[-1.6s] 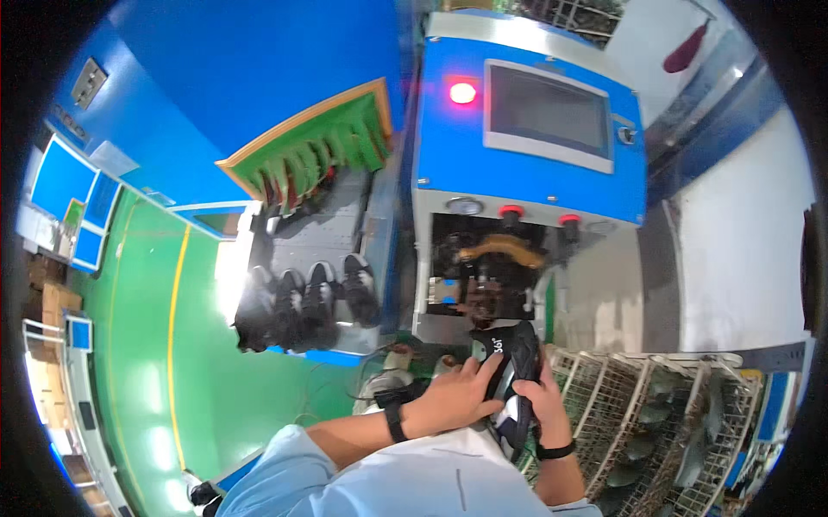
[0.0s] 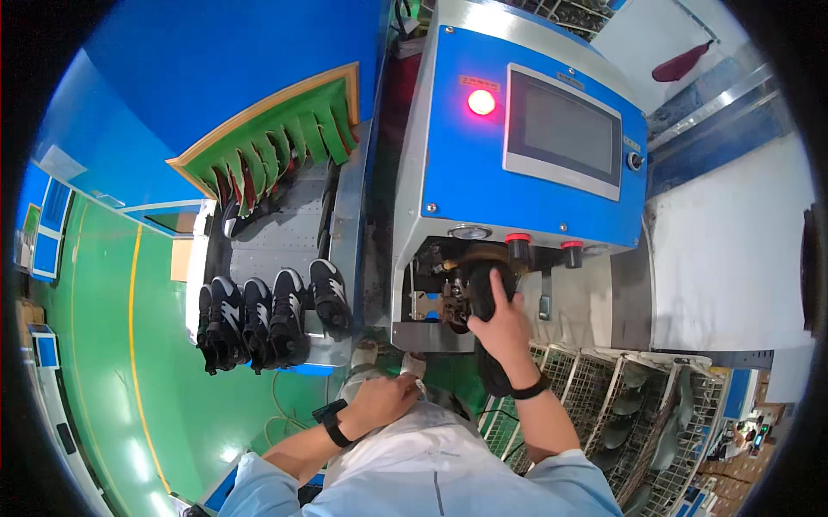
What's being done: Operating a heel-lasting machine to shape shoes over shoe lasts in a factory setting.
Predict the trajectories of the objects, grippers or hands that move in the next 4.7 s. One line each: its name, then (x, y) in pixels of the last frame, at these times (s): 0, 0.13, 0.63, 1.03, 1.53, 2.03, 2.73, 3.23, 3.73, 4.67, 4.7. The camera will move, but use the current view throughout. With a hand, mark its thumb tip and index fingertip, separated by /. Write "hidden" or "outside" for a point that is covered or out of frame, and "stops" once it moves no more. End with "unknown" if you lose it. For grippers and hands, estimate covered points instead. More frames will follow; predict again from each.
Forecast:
black and white sneaker: (493, 323) (485, 315) (491, 309) (484, 368) (398, 391) (411, 424) (511, 447) (513, 429) (390, 377) (279, 325) (279, 325)
green shoe last: hidden hidden hidden (490, 308) (469, 331) (500, 396) outside hidden hidden hidden hidden
left hand: (422, 389)/(408, 387) (416, 386)/(403, 385) (417, 373)/(410, 365) (435, 358)/(446, 379) (401, 403)/(389, 398) (403, 433)/(398, 412) (524, 455)/(513, 437) (521, 438)/(509, 416) (336, 418)/(335, 383) (238, 256)/(231, 254) (246, 251)/(236, 244)
right hand: (479, 318)/(504, 271) (473, 306)/(499, 263) (480, 300)/(519, 265) (462, 397)/(481, 375) (466, 347)/(481, 328) (480, 430)/(508, 407) outside outside (563, 448)/(567, 443) (436, 198)/(465, 165) (442, 204)/(473, 171)

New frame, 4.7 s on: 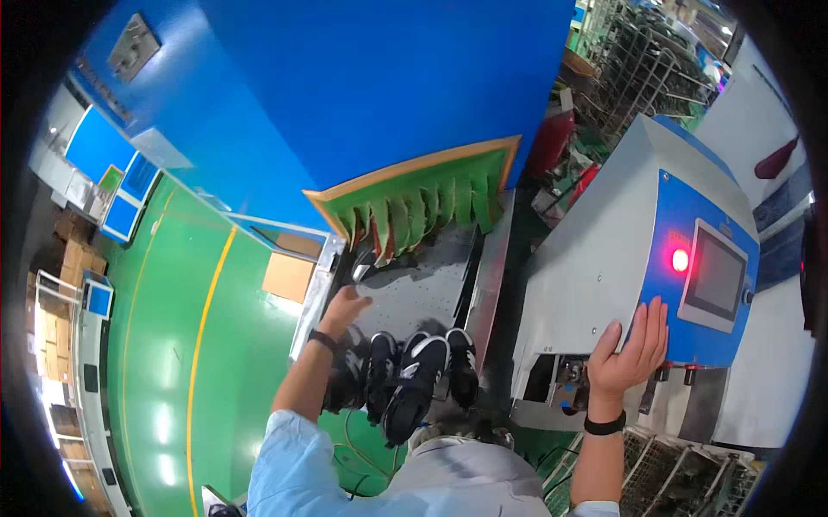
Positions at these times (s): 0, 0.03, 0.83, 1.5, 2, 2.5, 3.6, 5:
black and white sneaker: (365, 265) (365, 265) (461, 358) (573, 456) (598, 487) (612, 426) (582, 461) (590, 407)
green shoe last: hidden hidden hidden (571, 431) (591, 445) hidden hidden hidden
left hand: (370, 303)/(360, 297) (377, 298)/(364, 287) (376, 258)/(381, 273) (557, 497)/(564, 451) (565, 503)/(549, 508) (551, 427)/(549, 433) (548, 429)/(542, 421) (553, 399)/(560, 404)
right hand: (618, 323)/(649, 303) (621, 329)/(652, 308) (592, 325)/(631, 302) (612, 480)/(596, 444) (608, 483)/(604, 463) (616, 420)/(651, 386) (587, 470)/(613, 439) (590, 397)/(624, 373)

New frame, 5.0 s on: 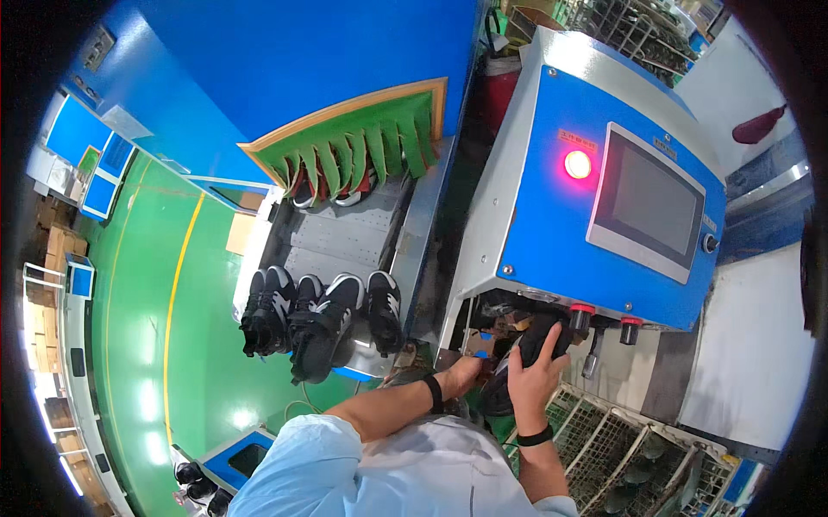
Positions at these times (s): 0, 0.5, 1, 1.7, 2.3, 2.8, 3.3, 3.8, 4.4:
black and white sneaker: (524, 362) (536, 363) (536, 371) (490, 377) (492, 385) (483, 402) (442, 438) (440, 410) (475, 438)
green shoe last: hidden hidden hidden hidden hidden hidden (499, 364) (534, 392) (634, 455)
left hand: (488, 351)/(497, 357) (484, 358)/(495, 367) (469, 376)/(470, 391) (552, 317)/(534, 321) (544, 330)/(535, 324) (532, 361)/(530, 352) (455, 404)/(454, 416) (434, 385)/(435, 388) (473, 438)/(464, 427)
right hand: (518, 349)/(558, 325) (525, 357)/(562, 327) (528, 352)/(560, 318) (505, 351)/(545, 343) (507, 348)/(551, 346) (500, 368)/(531, 355) (435, 463)/(476, 431) (543, 434)/(552, 403) (641, 465)/(637, 464)

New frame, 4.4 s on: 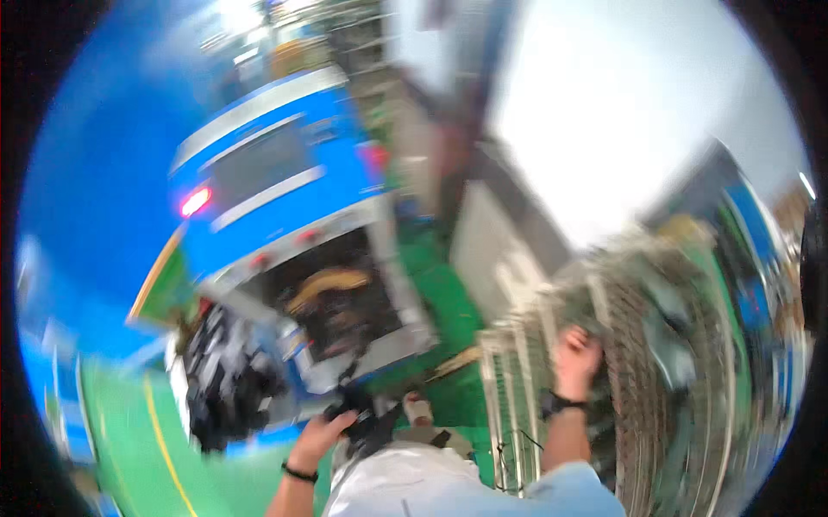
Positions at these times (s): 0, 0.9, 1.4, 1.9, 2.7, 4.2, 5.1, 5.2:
black and white sneaker: (227, 383) (225, 373) outside outside hidden hidden hidden hidden
black and white sneaker: (362, 416) (245, 375) outside outside hidden hidden hidden hidden
black and white sneaker: (216, 314) (216, 314) (216, 314) (216, 314) (216, 314) (234, 318) (297, 352) (330, 374)
left hand: (351, 414)/(352, 413) (249, 405)/(245, 399) outside outside (236, 460)/(238, 463) (231, 303)/(228, 301) (303, 376)/(303, 380) (326, 391)/(325, 396)
right hand: (595, 333)/(587, 335) (415, 429)/(417, 422) (344, 431)/(348, 426) (331, 432)/(334, 429) (279, 289)/(270, 269) (236, 286)/(243, 244) (315, 385)/(325, 309) (341, 381)/(347, 314)

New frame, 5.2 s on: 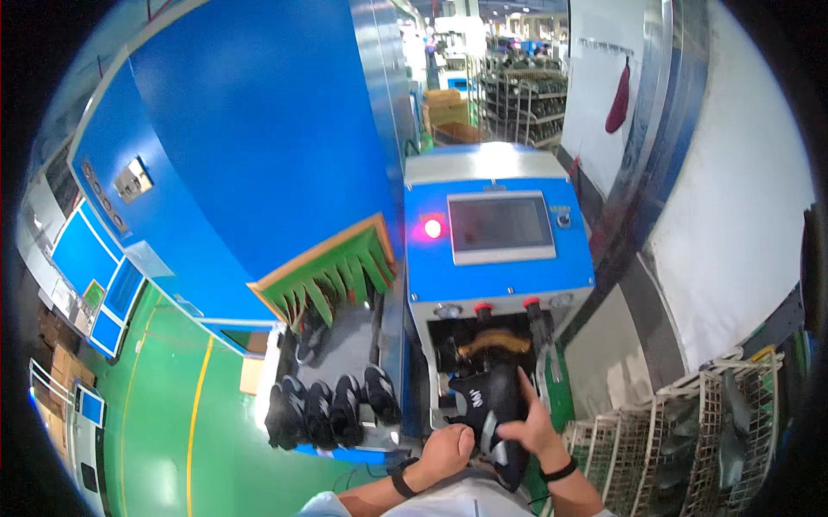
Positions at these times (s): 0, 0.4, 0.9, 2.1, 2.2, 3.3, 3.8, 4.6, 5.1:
black and white sneaker: (495, 420) (517, 423) (491, 382) (511, 435) (512, 432) (500, 383) (477, 414) (476, 447) (511, 457)
green shoe last: hidden (499, 404) hidden (497, 413) (498, 410) hidden (494, 372) (562, 446) (684, 456)
left hand: (473, 434)/(465, 438) (482, 439)/(476, 449) (449, 430)/(445, 436) (478, 444)/(482, 437) (476, 440)/(481, 435) (446, 419)/(446, 423) (462, 417)/(481, 435) (469, 438)/(468, 435) (520, 462)/(501, 449)
right hand: (501, 427)/(517, 372) (538, 416)/(543, 389) (490, 379)/(510, 337) (535, 428)/(534, 410) (535, 426)/(540, 405) (493, 370)/(521, 337) (476, 452)/(495, 424) (570, 472)/(563, 452) (679, 473)/(673, 456)

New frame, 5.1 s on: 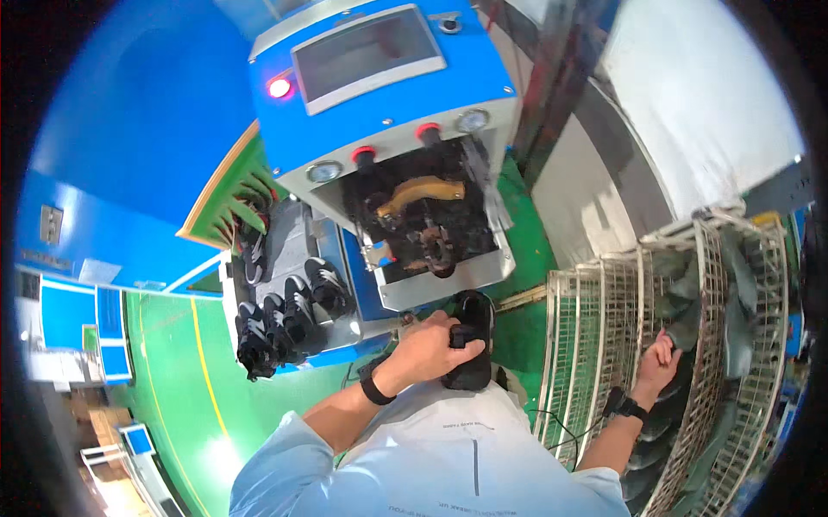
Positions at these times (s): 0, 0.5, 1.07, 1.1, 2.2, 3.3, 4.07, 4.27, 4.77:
black and white sneaker: (468, 339) (282, 320) (268, 322) stops
black and white sneaker: (255, 252) (255, 252) (255, 252) (255, 252) (415, 300) (468, 262) (472, 292) (453, 363) (407, 343)
green shoe last: hidden hidden hidden hidden (198, 259) hidden (218, 196) (218, 196) (442, 288)
left hand: (476, 345)/(456, 329) (264, 361)/(269, 353) (254, 296)/(253, 316) (253, 284)/(251, 299) (347, 332)/(340, 281) (408, 292)/(408, 299) (415, 292)/(435, 315) (431, 316)/(453, 343) (397, 327)/(408, 331)
right hand: (679, 348)/(669, 326) (516, 244)/(513, 242) (306, 173)/(307, 146) (310, 173)/(312, 146) (377, 275)/(373, 251) (425, 235)/(444, 196) (436, 320)/(460, 280) (424, 358)/(434, 347) (451, 310)/(471, 277)

